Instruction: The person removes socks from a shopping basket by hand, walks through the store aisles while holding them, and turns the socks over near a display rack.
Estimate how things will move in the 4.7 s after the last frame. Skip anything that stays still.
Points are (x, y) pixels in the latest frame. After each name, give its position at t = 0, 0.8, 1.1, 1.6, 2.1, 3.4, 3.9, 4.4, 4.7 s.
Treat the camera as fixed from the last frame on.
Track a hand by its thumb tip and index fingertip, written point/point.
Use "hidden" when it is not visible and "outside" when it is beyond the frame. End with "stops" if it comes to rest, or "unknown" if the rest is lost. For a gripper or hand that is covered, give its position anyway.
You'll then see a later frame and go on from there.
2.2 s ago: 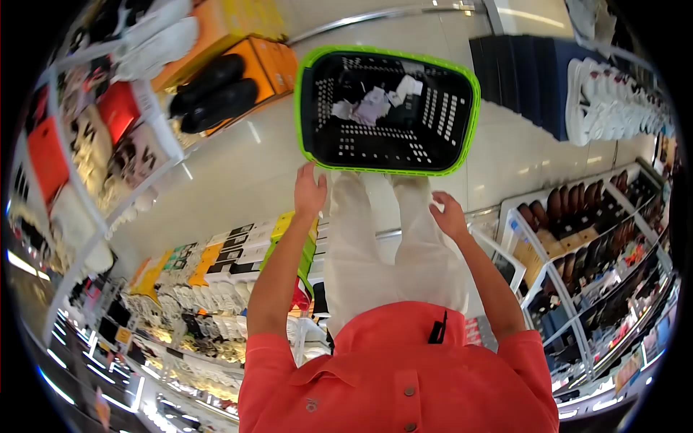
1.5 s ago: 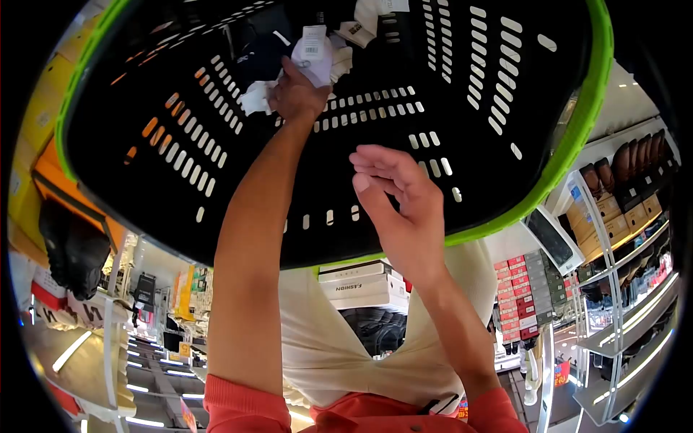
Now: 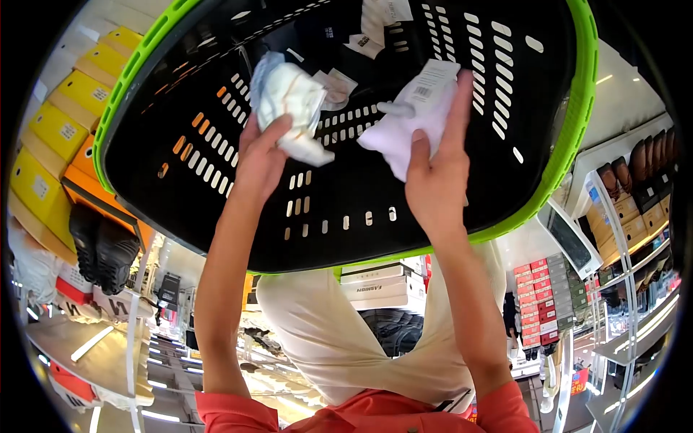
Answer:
bundle of assorted socks: (414, 119) (376, 106) (384, 98) (407, 96) (383, 98) (351, 115) (426, 106) (423, 108) (405, 110)
striped white and light blue socks: (288, 106) (304, 121) (320, 107) (349, 111) (341, 122) (348, 124) (410, 124) (409, 121) (390, 126)
pale pink and white socks: (336, 89) (336, 89) (336, 89) (336, 89) (336, 89) (336, 89) (313, 98) (313, 118) (276, 135)
left hand: (291, 117)/(284, 96) (295, 134)/(290, 116) (270, 126)/(279, 118) (336, 164)/(329, 138) (335, 144)/(319, 116) (343, 170)/(334, 142) (288, 108)/(269, 101) (307, 142)/(309, 130) (283, 180)/(261, 138)
right hand: (426, 138)/(456, 90) (357, 138)/(353, 135) (367, 136)/(367, 129) (401, 112)/(397, 109) (386, 116)/(378, 110) (323, 157)/(335, 141) (413, 124)/(423, 103) (412, 126)/(419, 109) (403, 108)/(397, 112)

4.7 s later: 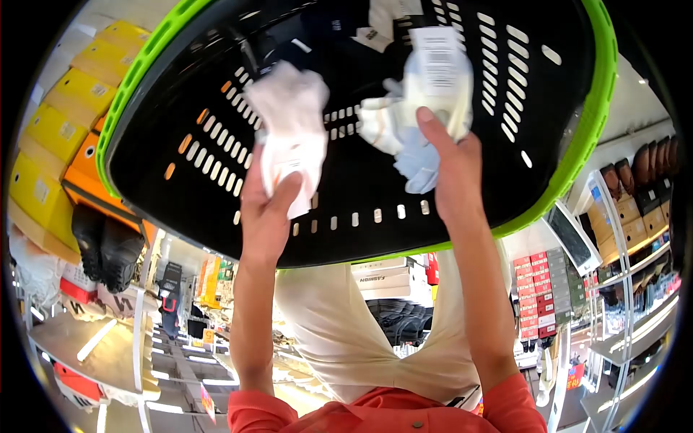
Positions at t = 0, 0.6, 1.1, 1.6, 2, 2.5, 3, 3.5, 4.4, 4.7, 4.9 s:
bundle of assorted socks: (424, 108) (406, 100) (452, 118) (468, 117) (462, 120) (433, 117) (415, 122) (425, 115) (402, 129) (399, 119) (417, 110)
striped white and light blue socks: (409, 124) (414, 136) (417, 145) (436, 144) (427, 150) hidden hidden hidden hidden hidden hidden
pale pink and white socks: (291, 130) (411, 83) (474, 100) (498, 100) (492, 109) (475, 109) (449, 114) (435, 118) (412, 124) (406, 113) (430, 108)
cream and navy socks with label: (383, 21) (383, 21) (383, 21) (392, 6) (336, 70) (403, 102) (383, 123) (348, 140) (354, 168) (336, 161) (304, 222)
left hand: (298, 176)/(274, 132) (383, 193)/(401, 133) (309, 65)/(299, 59) (395, 23)/(366, 16) (316, 69)/(338, 69) (374, 177)/(389, 152) (383, 198)/(373, 168) (330, 154)/(341, 128) (321, 185)/(340, 157) (322, 187)/(328, 164) (289, 243)/(283, 222)
right hand: (424, 108)/(415, 110) (447, 116)/(410, 100) (448, 134)/(455, 113) (465, 139)/(468, 117) (463, 135)/(463, 116) (443, 126)/(425, 105) (404, 139)/(411, 109) (389, 144)/(406, 122) (372, 171)/(381, 125) (384, 143)/(394, 112) (403, 130)/(412, 103)

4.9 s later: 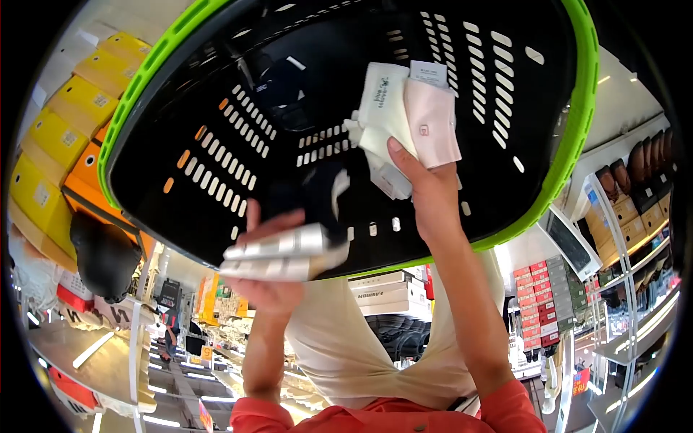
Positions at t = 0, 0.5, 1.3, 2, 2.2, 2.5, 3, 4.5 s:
bundle of assorted socks: (405, 121) (378, 147) (402, 120) (429, 175) (447, 246) (451, 372) outside hidden
pale pink and white socks: (415, 117) (393, 129) (456, 115) (483, 176) (510, 249) (503, 369) outside hidden
cream and navy socks with label: (295, 233) (312, 163) (372, 125) (397, 205) (413, 312) outside hidden hidden
navy and white lettered socks: (283, 81) (283, 81) (280, 90) (268, 156) (269, 269) outside outside hidden
left hand: (280, 253)/(275, 233) (299, 143)/(300, 140) (287, 115)/(267, 115) (259, 179)/(262, 161) (239, 284)/(247, 264) outside outside unknown
right hand: (391, 142)/(400, 116) (368, 152)/(367, 136) (397, 137)/(418, 104) (423, 197)/(444, 147) (445, 277)/(470, 211) (445, 397)/(475, 340) outside unknown

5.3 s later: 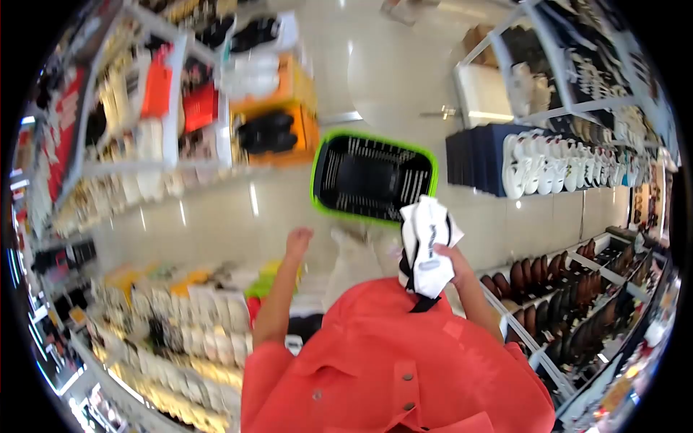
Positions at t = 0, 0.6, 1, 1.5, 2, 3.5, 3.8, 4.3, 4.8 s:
black shopping basket with green handles: (375, 178) (369, 181) (366, 191) (340, 203) (317, 218) (319, 218) (322, 217) (311, 227) (299, 271)
bundle of assorted socks: (428, 249) (420, 301) (429, 296) (432, 281) (441, 286) (438, 295) (436, 300) (423, 285) (424, 256)
navy and white lettered socks: (429, 247) (426, 299) (434, 295) (435, 279) (446, 283) (443, 294) (441, 299) (427, 282) (429, 253)
left hand: (310, 230)/(311, 233) (324, 191)/(305, 188) (323, 220)/(311, 221) (324, 246)/(319, 245) (350, 225)/(335, 218) (365, 208)/(360, 206) (376, 206)/(369, 206) (351, 237)/(346, 237) (265, 293)/(263, 300)
right hand: (434, 248)/(426, 241) (428, 295)/(427, 297) (435, 292)/(434, 294) (438, 279)/(433, 280) (450, 285)/(446, 285) (446, 295)/(439, 295) (445, 300)/(440, 299) (434, 280)/(419, 270) (442, 250)/(423, 242)

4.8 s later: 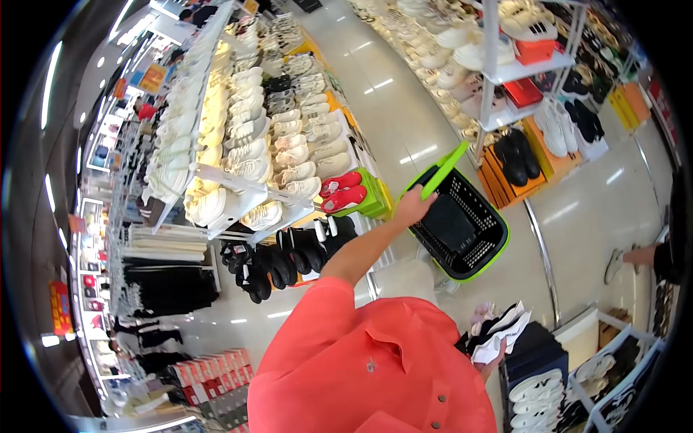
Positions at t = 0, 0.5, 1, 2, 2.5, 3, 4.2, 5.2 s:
black shopping basket with green handles: (453, 224) (444, 227) (465, 264) (485, 305) (456, 340) (444, 350) (482, 288) (456, 227)
bundle of assorted socks: (496, 331) (509, 314) (544, 325) (518, 367) (512, 378) (527, 381) (563, 352) (541, 323)
navy and white lettered socks: (500, 334) (514, 316) (550, 324) (520, 366) (514, 377) (530, 380) (567, 353) (545, 324)
left hand: (435, 196)/(421, 194) (435, 198)/(420, 200) (430, 251)/(419, 252) (382, 390)/(386, 398) (374, 414)/(378, 420) (383, 378)/(378, 382) (474, 313)/(461, 312) (457, 259)/(446, 256)
right hand: (510, 344)/(505, 326) (522, 325)/(514, 310) (555, 322)/(543, 306) (528, 367)/(519, 361) (519, 377)/(511, 371) (537, 381)/(529, 374) (572, 356)/(567, 347) (551, 328)/(545, 311)

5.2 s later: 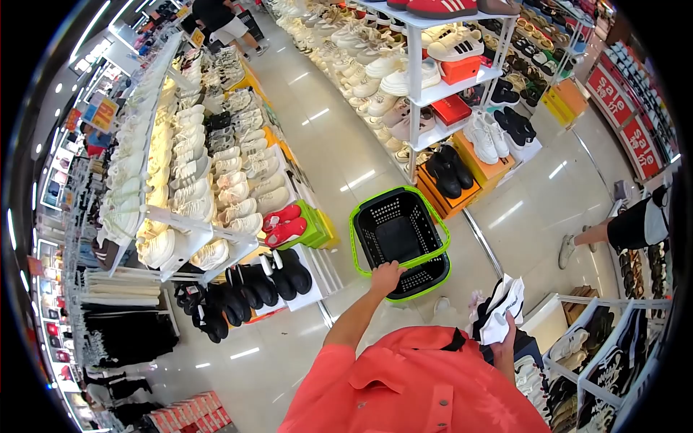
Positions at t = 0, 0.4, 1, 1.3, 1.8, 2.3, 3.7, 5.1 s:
black shopping basket with green handles: (400, 240) (387, 215) (366, 177) (353, 169) (324, 151) (310, 123) (302, 99) (281, 63)
bundle of assorted socks: (498, 310) (487, 312) (465, 230) (432, 208) (402, 179) (408, 195) (358, 153) (336, 102)
navy and white lettered socks: (502, 310) (491, 314) (467, 230) (433, 208) (402, 178) (407, 195) hidden hidden
left hand: (405, 269)/(394, 269) (390, 236)/(379, 235) (360, 195)/(357, 187) (359, 200)/(363, 189) (329, 183)/(334, 173) (303, 146)/(309, 141) (304, 122)/(310, 116) (249, 57)/(252, 53)
right hand: (510, 311)/(500, 299) (499, 314)/(488, 300) (471, 230)/(465, 228) (434, 207)/(433, 209) (397, 183)/(415, 175) (397, 203)/(410, 201) (344, 155)/(354, 157) (322, 104)/(333, 108)

